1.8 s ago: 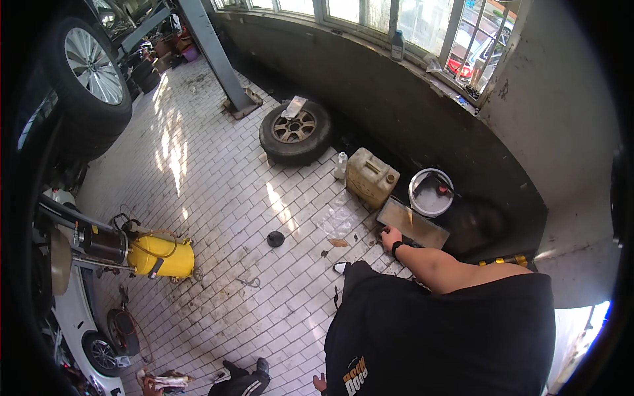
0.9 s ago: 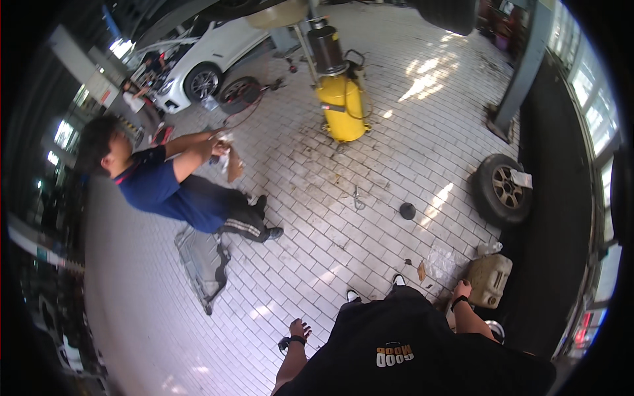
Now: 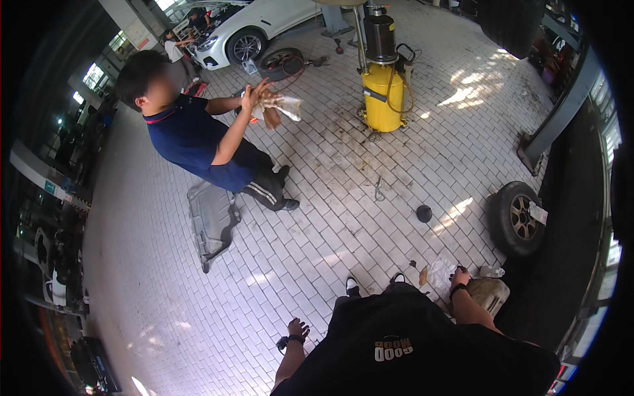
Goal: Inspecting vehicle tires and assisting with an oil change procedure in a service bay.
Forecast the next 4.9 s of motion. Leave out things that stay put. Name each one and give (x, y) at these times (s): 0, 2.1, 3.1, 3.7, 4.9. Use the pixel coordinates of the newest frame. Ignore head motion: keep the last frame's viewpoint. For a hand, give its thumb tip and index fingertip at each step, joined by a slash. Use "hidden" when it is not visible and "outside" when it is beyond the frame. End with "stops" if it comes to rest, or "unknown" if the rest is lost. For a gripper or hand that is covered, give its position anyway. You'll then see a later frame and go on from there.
small dark handheld tool: (463, 269) (466, 296) stops
left hand: (298, 320)/(299, 318) (300, 297)/(301, 297) stops
right hand: (459, 268)/(457, 266) (463, 294)/(462, 292) stops

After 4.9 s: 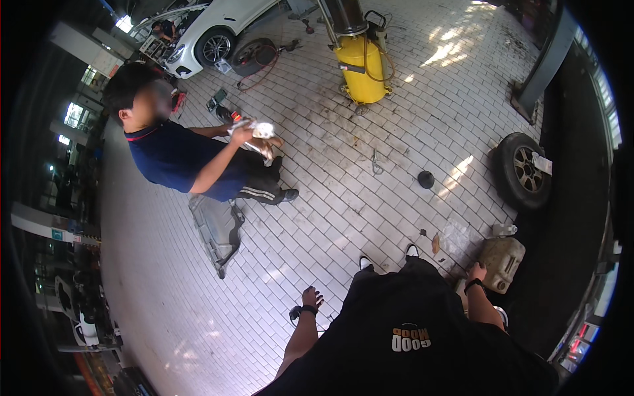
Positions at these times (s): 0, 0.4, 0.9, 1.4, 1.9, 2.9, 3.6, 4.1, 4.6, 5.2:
small dark handheld tool: (481, 265) (481, 263) (481, 262) (487, 267) (495, 255) (496, 269) (491, 232) (488, 257) (488, 252) (491, 245)
left hand: (313, 288)/(313, 287) (314, 288)/(314, 288) (315, 288)/(316, 288) (323, 281)/(323, 281) (330, 279)/(331, 280) (331, 271)/(333, 272) (327, 274)/(327, 274) (322, 265)/(321, 265) (326, 258)/(323, 259) (334, 265)/(332, 264)
right hand: (478, 263)/(477, 261) (477, 260)/(477, 257) (477, 260)/(477, 257) (483, 265)/(482, 263) (492, 254)/(491, 252) (493, 267)/(494, 263) (488, 232)/(488, 229) (486, 255)/(487, 254) (488, 251)/(489, 249) (491, 244)/(491, 242)

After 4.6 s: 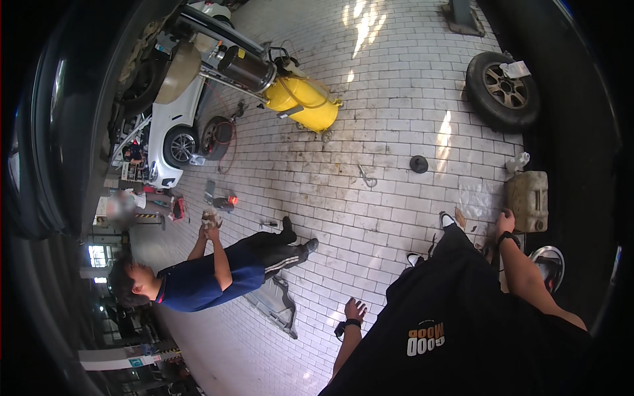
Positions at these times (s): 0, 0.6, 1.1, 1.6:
left hand: (354, 298)/(354, 298) (364, 300)/(364, 298) (369, 308)/(370, 307) (365, 299)/(367, 299)

